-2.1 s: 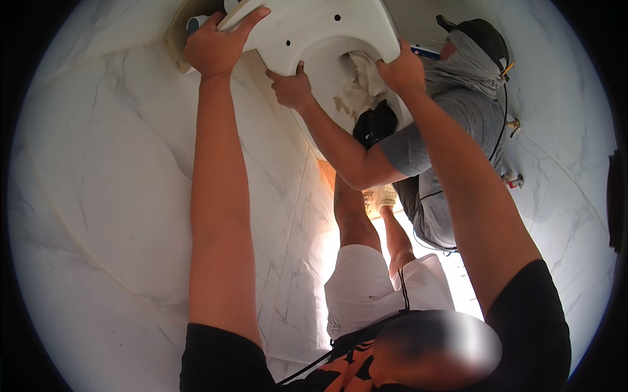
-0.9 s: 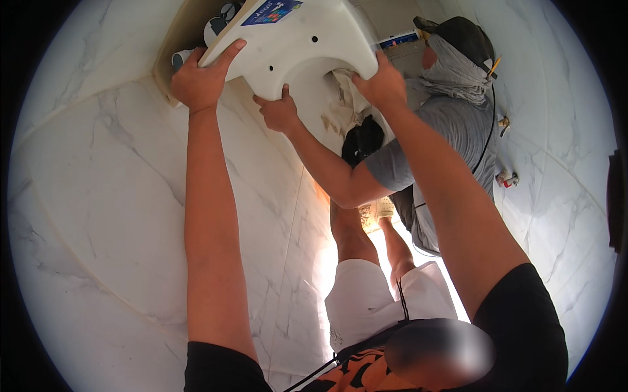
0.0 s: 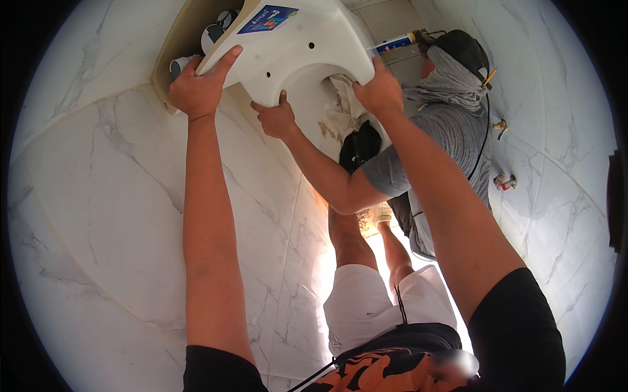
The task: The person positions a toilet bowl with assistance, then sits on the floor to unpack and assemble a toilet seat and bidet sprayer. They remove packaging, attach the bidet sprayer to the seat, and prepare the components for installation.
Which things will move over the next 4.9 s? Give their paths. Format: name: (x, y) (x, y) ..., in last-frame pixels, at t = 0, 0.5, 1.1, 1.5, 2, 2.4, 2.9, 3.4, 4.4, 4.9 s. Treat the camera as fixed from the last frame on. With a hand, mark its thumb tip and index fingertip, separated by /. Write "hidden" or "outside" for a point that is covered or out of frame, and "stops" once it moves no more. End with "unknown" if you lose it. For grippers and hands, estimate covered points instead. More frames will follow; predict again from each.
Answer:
left hand: (240, 50)/(212, 61) (241, 53)/(215, 61) (245, 51)/(218, 65) (244, 48)/(213, 62) (256, 51)/(215, 70) (247, 43)/(213, 65) (235, 48)/(205, 63) (233, 48)/(202, 60) stops

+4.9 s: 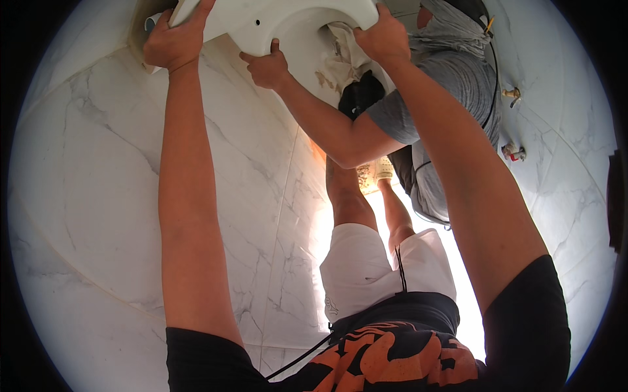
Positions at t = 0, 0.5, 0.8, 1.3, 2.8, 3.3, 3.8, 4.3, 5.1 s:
white ceramic toilet: (295, 21) (296, 19) (297, 18) (295, 24) (303, 24) (302, 26) (304, 27) (304, 28) (310, 45)
left hand: outside/(178, 10) outside/(178, 18) outside/(178, 14) outside/(181, 2) outside/(190, 16) outside/(188, 14) outside/(189, 14) outside/(187, 14) outside/(182, 10)

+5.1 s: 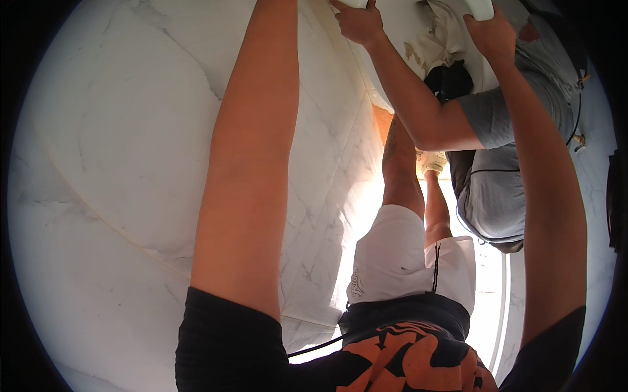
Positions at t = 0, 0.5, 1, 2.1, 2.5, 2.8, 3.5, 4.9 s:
white ceramic toilet: (417, 12) (418, 26) (417, 31) (420, 22) (418, 2) outside outside outside
right hand: (472, 17)/(490, 13) (472, 16)/(492, 13) (472, 15)/(491, 9) (473, 15)/(488, 8) (469, 18)/(485, 10) (463, 14)/(484, 1) (462, 17)/(484, 5) (458, 13)/(477, 0)

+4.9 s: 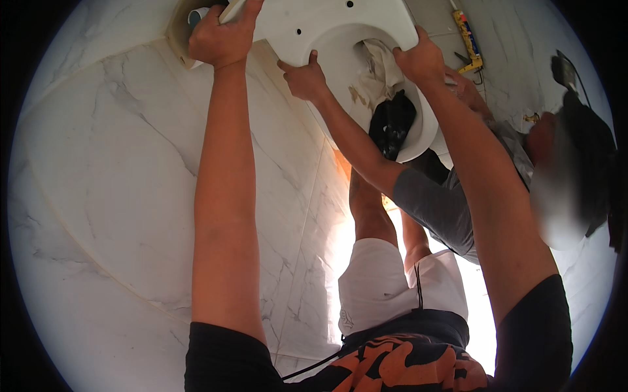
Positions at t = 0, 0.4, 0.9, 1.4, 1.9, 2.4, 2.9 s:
white ceramic toilet: (334, 31) (334, 31) (334, 32) (339, 27) (345, 26) (357, 24) (351, 25)
left hand: outside/(225, 12) outside/(230, 10) outside/(239, 10) outside outside outside outside
right hand: (397, 48)/(415, 27) (400, 49)/(418, 28) (405, 45)/(421, 25) (412, 44)/(433, 31) (417, 42)/(438, 34) (416, 42)/(439, 32) (408, 38)/(440, 27)

